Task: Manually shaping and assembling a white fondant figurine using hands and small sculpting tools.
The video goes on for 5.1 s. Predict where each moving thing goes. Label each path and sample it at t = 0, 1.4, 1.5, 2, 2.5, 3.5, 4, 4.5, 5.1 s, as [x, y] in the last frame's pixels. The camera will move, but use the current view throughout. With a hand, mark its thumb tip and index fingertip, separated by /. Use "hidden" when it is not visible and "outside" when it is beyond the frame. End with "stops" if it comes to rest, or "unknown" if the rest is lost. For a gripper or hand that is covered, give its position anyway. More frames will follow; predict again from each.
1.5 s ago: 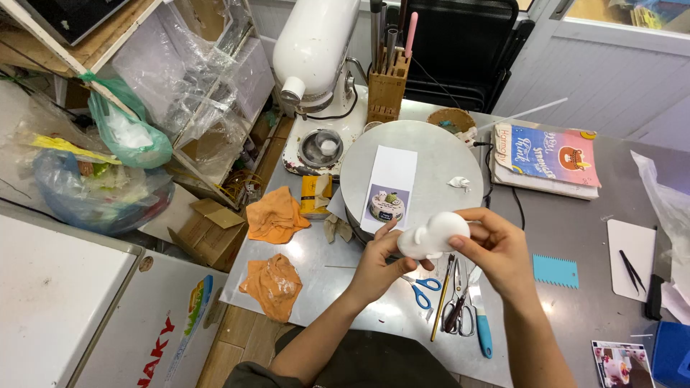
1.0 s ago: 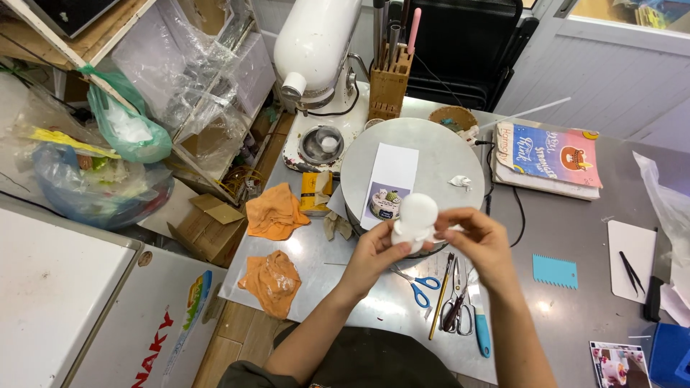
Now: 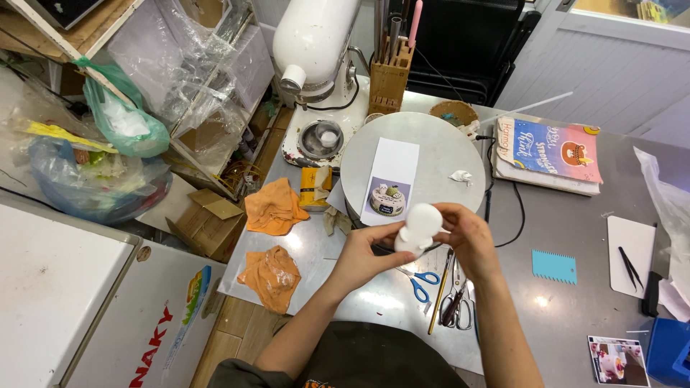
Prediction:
white fondant figurine: [418, 230] [393, 255] [394, 253] [394, 258] [391, 232] [382, 197] stops
beige cloth: [321, 183] [321, 183] [321, 183] [321, 183] [321, 183] [318, 184] [326, 203] [387, 278] hidden
left hand: [410, 259]/[408, 224] [338, 211]/[389, 199] [333, 211]/[386, 201] [340, 215]/[391, 200] [389, 257]/[375, 221] [327, 197]/[309, 186] [315, 243]/[326, 254] [348, 322]/[337, 271] [356, 328]/[346, 271]
right hand: [462, 218]/[435, 208] [428, 223]/[391, 225] [424, 225]/[389, 227] [397, 256]/[388, 247] [530, 221]/[436, 192] [513, 265]/[483, 285] [411, 275]/[380, 251] [377, 296]/[353, 248] [373, 318]/[369, 276]

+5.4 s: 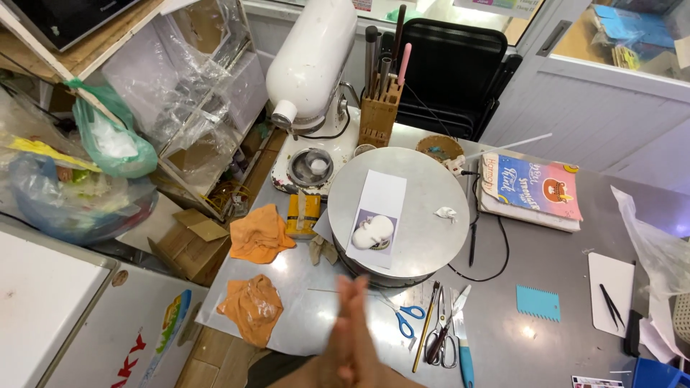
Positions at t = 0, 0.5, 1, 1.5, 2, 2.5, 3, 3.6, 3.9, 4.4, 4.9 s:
white fondant figurine: [373, 232] [373, 232] [373, 232] [371, 231] [369, 231] [365, 257] [407, 302] [400, 314] [402, 320] [407, 290] [412, 303]
white card with cake photo: [377, 218] [377, 218] [377, 218] [377, 218] [394, 218] [366, 208] stops
beige cloth: hidden hidden [338, 288] [328, 290] [316, 292] stops
left hand: [339, 357]/[336, 309] [350, 368]/[346, 319] [336, 286]/[338, 282] [377, 248]/[363, 225] [374, 249]/[363, 227] [373, 280]/[354, 244] [379, 305]/[379, 305] [377, 329]/[370, 318] [376, 336]/[369, 320] [394, 307]/[392, 272] [395, 318]/[390, 283]
right hand: [293, 362]/[309, 319] outside/[267, 365] [435, 285]/[421, 282] [430, 286]/[422, 276] [406, 249]/[402, 234] [412, 244]/[402, 219] [441, 290]/[407, 275] [433, 298]/[402, 286] [435, 304]/[400, 296] [451, 277]/[408, 262] [458, 301]/[417, 268]

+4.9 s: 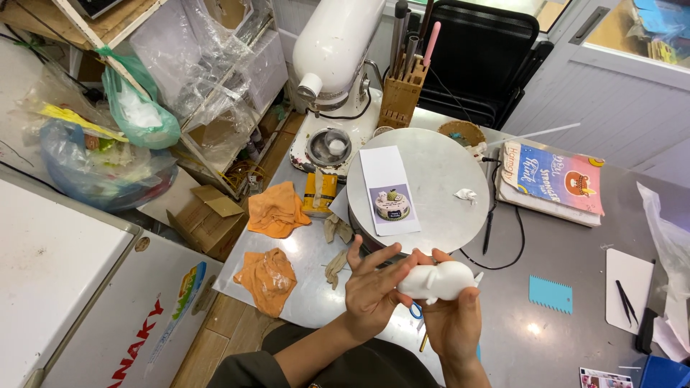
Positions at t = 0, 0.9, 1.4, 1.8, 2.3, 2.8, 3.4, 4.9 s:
white fondant figurine: [436, 281] [441, 280] [433, 278] [424, 275] [426, 251] [438, 222] [455, 207] [449, 210]
left hand: [414, 299]/[411, 264] [393, 303]/[394, 248] [405, 303]/[416, 273] [415, 303]/[403, 259] [407, 285]/[393, 248] [424, 242]/[423, 223] [412, 245]/[413, 228] [404, 207]/[404, 177]
right hand: [477, 287]/[435, 254] [491, 285]/[447, 249] [473, 271]/[430, 250] [465, 268]/[422, 247] [455, 254]/[437, 236] [453, 223]/[447, 204] [458, 211]/[460, 197] [447, 216]/[452, 197]

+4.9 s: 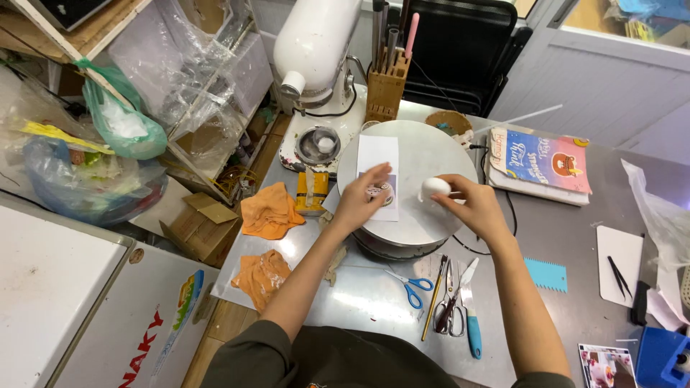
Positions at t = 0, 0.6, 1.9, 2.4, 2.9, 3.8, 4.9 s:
white fondant figurine: [433, 192] [431, 191] [415, 200] [420, 211] [420, 220] [414, 227] [404, 240]
left hand: [390, 193]/[388, 164] [358, 178]/[357, 160] [409, 228]/[406, 197] [415, 245]/[399, 207] [414, 253]/[402, 240] [404, 247]/[385, 229] [401, 285]/[364, 253]
right hand: [432, 199]/[437, 180] [428, 201]/[433, 184] [419, 206]/[418, 178] [423, 203]/[417, 182] [422, 217]/[417, 192] [415, 232]/[418, 202] [426, 234]/[399, 203]

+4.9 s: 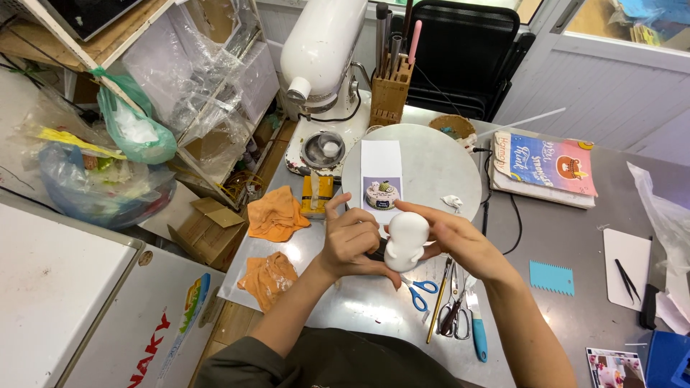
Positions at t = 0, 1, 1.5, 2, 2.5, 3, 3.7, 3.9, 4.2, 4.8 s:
white fondant figurine: [405, 241] [417, 263] [419, 269] [419, 267] [407, 252] [396, 280] [401, 276] [403, 277] [408, 282] [396, 274]
left hand: [403, 286]/[366, 254] [419, 320]/[386, 263] [420, 325]/[388, 267] [422, 318]/[383, 240] [401, 304]/[374, 225] [374, 300]/[405, 269] [386, 296]/[398, 262] [395, 298]/[396, 258] [413, 306]/[397, 262] [404, 298]/[387, 256]
right hand: [426, 235]/[400, 205] [439, 267]/[416, 218] [443, 271]/[419, 231] [450, 267]/[416, 230] [414, 280]/[399, 251] [418, 304]/[396, 292] [435, 314]/[417, 267] [416, 313]/[429, 263] [427, 301]/[435, 258] [420, 287]/[423, 249]

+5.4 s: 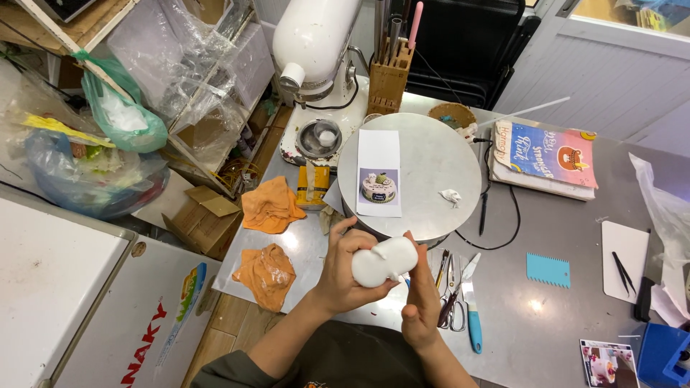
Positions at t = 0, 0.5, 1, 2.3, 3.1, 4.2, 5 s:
white fondant figurine: [384, 262] [374, 254] [362, 258] [404, 263] [389, 273] [386, 288] [380, 293]
left hand: [397, 286]/[372, 247] [386, 272]/[362, 240] [371, 272]/[350, 243] [383, 289]/[386, 234] [372, 293]/[387, 249] [360, 297]/[387, 258] [359, 275]/[381, 272]
right hand: [410, 310]/[422, 246] [412, 311]/[420, 230] [377, 305]/[395, 231] [398, 289]/[418, 249] [398, 301]/[404, 265] [379, 322]/[402, 268] [376, 328]/[395, 272]

